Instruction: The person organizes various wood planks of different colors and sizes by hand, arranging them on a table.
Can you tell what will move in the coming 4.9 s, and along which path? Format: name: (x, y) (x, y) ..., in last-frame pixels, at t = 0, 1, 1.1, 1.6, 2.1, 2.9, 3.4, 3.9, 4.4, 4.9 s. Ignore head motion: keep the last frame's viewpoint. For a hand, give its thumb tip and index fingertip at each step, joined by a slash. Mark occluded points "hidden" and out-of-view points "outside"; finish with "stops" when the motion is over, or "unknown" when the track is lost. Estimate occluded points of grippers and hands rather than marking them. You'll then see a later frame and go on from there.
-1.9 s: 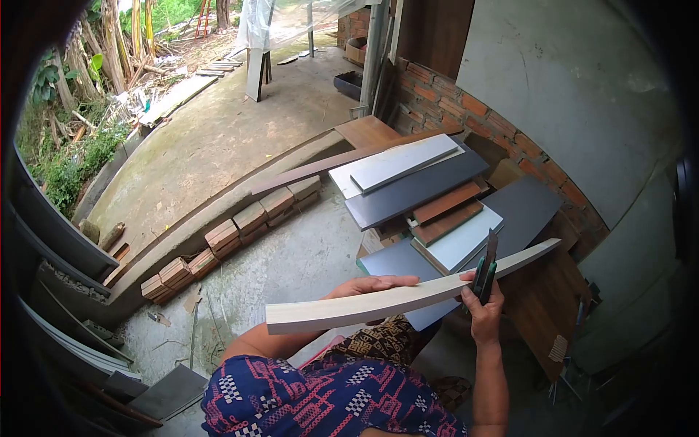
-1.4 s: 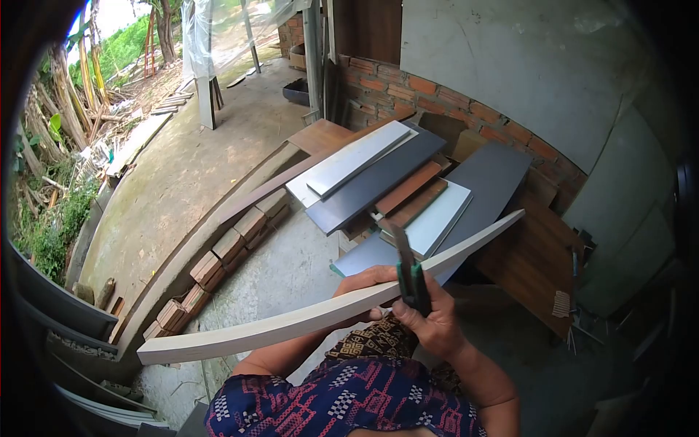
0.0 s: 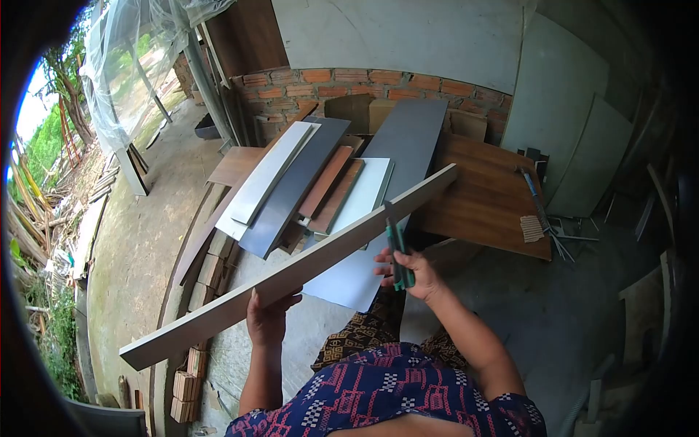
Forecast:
long cream wood strip: (300, 271) (344, 283) (344, 276) (273, 197) (283, 192) (282, 199) stops
green utility knife: (398, 249) (370, 252) (367, 246) (416, 251) (467, 281) (450, 320) stops
short brown plank with green edge: (336, 196) (336, 196) (336, 196) (336, 196) (336, 196) (336, 196) (340, 193) (340, 194) (351, 194) (358, 207)
left hand: (252, 295)/(276, 275) (321, 335)/(307, 294) (320, 330)/(304, 294) (270, 238)/(254, 219) (277, 227)/(263, 214) (336, 247)/(318, 229) (334, 229)/(316, 222) (336, 230)/(319, 226) (363, 216)/(338, 213) (355, 229)/(364, 234)
right hand: (399, 253)/(385, 252) (367, 262)/(359, 256) (363, 256)/(356, 250) (415, 261)/(404, 254) (466, 287)/(457, 281) (447, 323)/(442, 320) (442, 328)/(437, 324) (444, 326)/(439, 322) stops

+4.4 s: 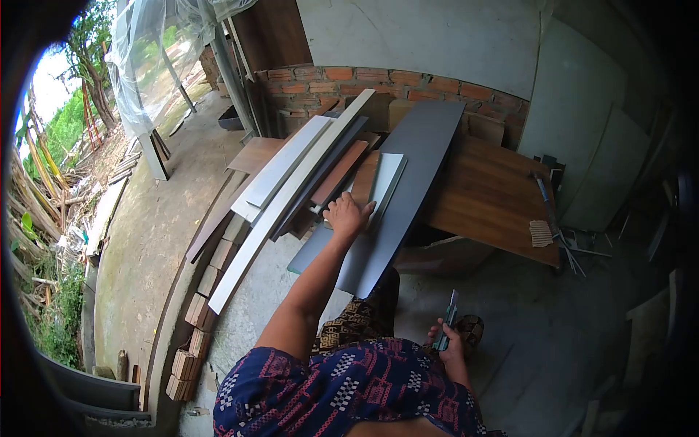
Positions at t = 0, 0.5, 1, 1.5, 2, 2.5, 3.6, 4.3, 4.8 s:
green utility knife: (448, 320) (450, 321) (475, 303) (428, 288) (484, 248) (475, 285) (500, 264) (455, 317) (450, 318)
short brown plank with green edge: (363, 186) (368, 197) (437, 238) (436, 241) (433, 242) (443, 234) (453, 230) (383, 177) (281, 156)
left hand: (371, 206)/(347, 202) (360, 215)/(369, 222) (414, 251)/(424, 246) (406, 247)/(418, 247) (405, 248)/(417, 248) (431, 252)/(432, 240) (432, 256)/(430, 234) (341, 189)/(349, 184) (258, 171)/(262, 165)
right hand: (446, 325)/(440, 320) (448, 324)/(441, 321) (475, 309)/(469, 309) (435, 304)/(429, 291) (485, 247)/(481, 250) (477, 289)/(473, 289) (502, 264)/(499, 266) (450, 319)/(449, 320) (445, 322)/(444, 321)

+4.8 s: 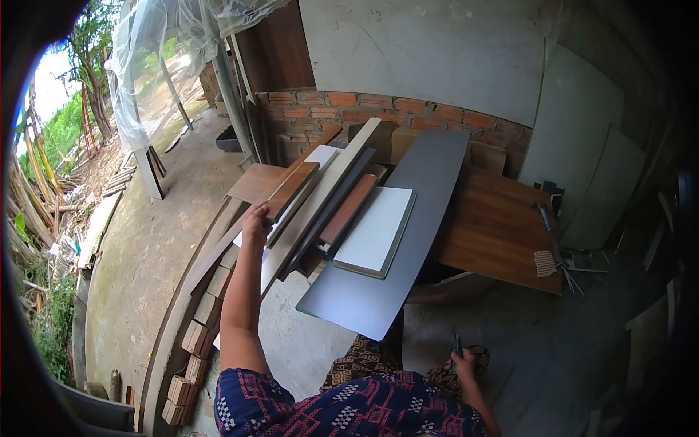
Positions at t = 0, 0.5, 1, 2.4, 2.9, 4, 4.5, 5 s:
green utility knife: (458, 350) (455, 345) (457, 351) (458, 309) (423, 289) (442, 287) (455, 288) (494, 300)
white rectangular board: (376, 229) (376, 229) (376, 229) (411, 265) (411, 270) (418, 268) (434, 266) (457, 264)
left hand: (265, 206)/(269, 200) (287, 215)/(276, 214) (345, 243)/(327, 224) (410, 323)/(391, 278) (409, 331)/(394, 284) (403, 294)/(408, 292) (437, 289)/(437, 285) (449, 293)/(447, 286)
right hand: (453, 353)/(452, 353) (452, 355)/(452, 354) (453, 353)/(453, 352) (459, 318)/(454, 311) (425, 300)/(421, 294) (446, 294)/(436, 285) (459, 296)/(443, 289) (496, 310)/(489, 304)

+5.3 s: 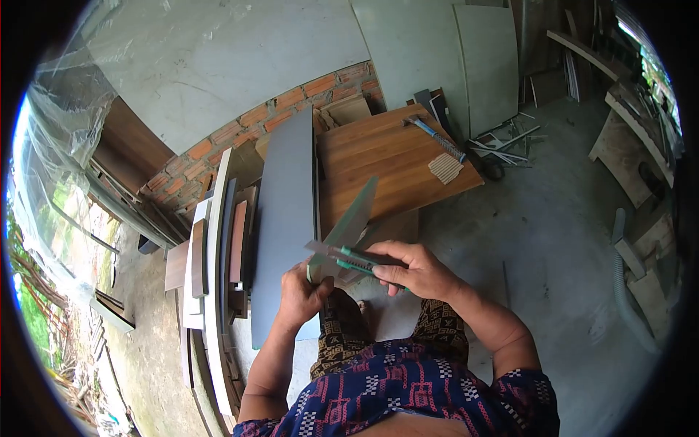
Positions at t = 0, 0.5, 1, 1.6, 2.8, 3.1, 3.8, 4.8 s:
green utility knife: (355, 260) (393, 208) (409, 224) (382, 250) (410, 302) stops
white rectangular board: (345, 227) (342, 235) (318, 236) (334, 232) (214, 245) (217, 245) (216, 249) (213, 253)
left hand: (328, 283)/(326, 267) (326, 281)/(322, 273) (297, 252)/(288, 234) (288, 259)/(290, 249) (198, 273)/(200, 272) (198, 274)/(204, 272) (200, 286)/(200, 287) (196, 290)/(187, 297)
right hand: (378, 270)/(366, 257) (401, 206)/(394, 205) (416, 226)/(412, 225) (396, 262)/(391, 251) (414, 306)/(412, 303) stops

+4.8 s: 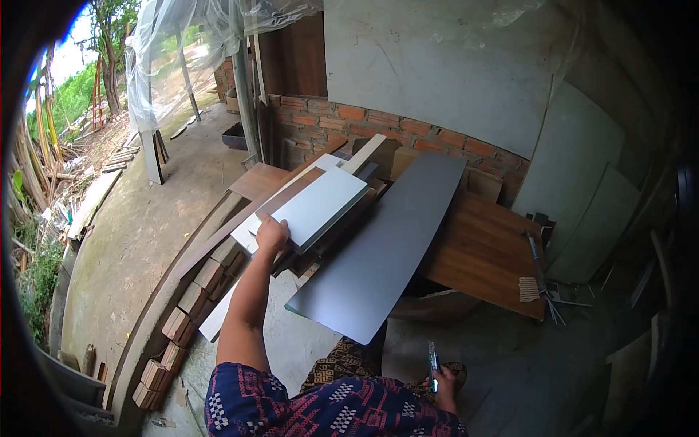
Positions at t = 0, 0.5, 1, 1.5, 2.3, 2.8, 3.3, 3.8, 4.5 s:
green utility knife: (434, 366) (433, 365) (434, 365) (437, 363) (441, 361) (464, 338) (451, 298) (457, 294) (462, 315)
large dark gray panel: (390, 243) (390, 243) (390, 243) (403, 235) (406, 234) (417, 248) (415, 249) (413, 247) (431, 258)
left hand: (284, 222)/(266, 219) (321, 243)/(297, 213) (323, 242)/(299, 212) (312, 318)/(290, 293) (316, 306)/(322, 304) (352, 333)/(355, 333) (360, 339)/(364, 341) (359, 335)/(368, 339) (342, 339)/(345, 340)
right hand: (435, 371)/(433, 367) (436, 371)/(434, 367) (435, 371)/(434, 367) (439, 367)/(438, 363) (442, 368)/(441, 362) (455, 350)/(455, 340) (433, 308)/(433, 307) (434, 308)/(430, 305) (437, 328)/(437, 319)

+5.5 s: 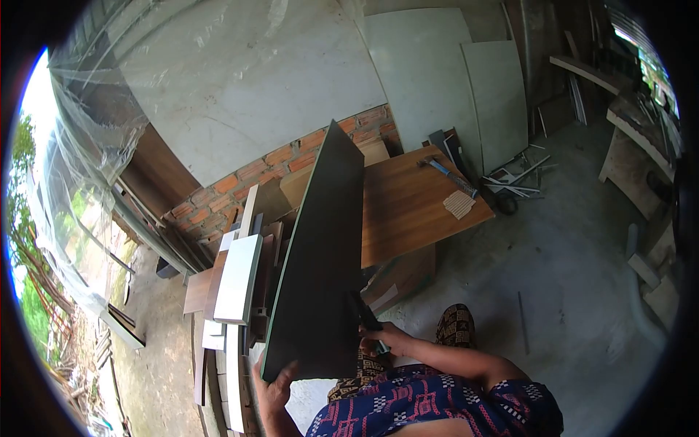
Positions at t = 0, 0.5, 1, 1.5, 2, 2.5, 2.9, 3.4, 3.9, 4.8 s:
green utility knife: (369, 322) (369, 263) (309, 349) (328, 248) (346, 172) (371, 159) (383, 254) (352, 277) (357, 256) (346, 270)
large dark gray panel: (322, 251) (312, 262) (311, 264) (294, 275) (281, 272) (264, 275) (305, 284) (277, 283) (299, 270) (309, 265)
left hand: (295, 364)/(289, 352) (295, 373)/(286, 347) (296, 389)/(285, 363) (276, 400)/(263, 372) (251, 395)/(240, 369) (244, 392)/(234, 367) (252, 394)/(244, 368) (215, 357)/(223, 350) (256, 347)/(261, 344) (293, 371)/(294, 359)
right hand: (362, 334)/(360, 332) (384, 278)/(375, 261) (332, 356)/(317, 343) (336, 251)/(330, 246) (347, 171)/(350, 173) (367, 161)/(370, 162) (373, 244)/(370, 245) (349, 284)/(347, 285) (353, 270)/(352, 265) (344, 285)/(342, 281)

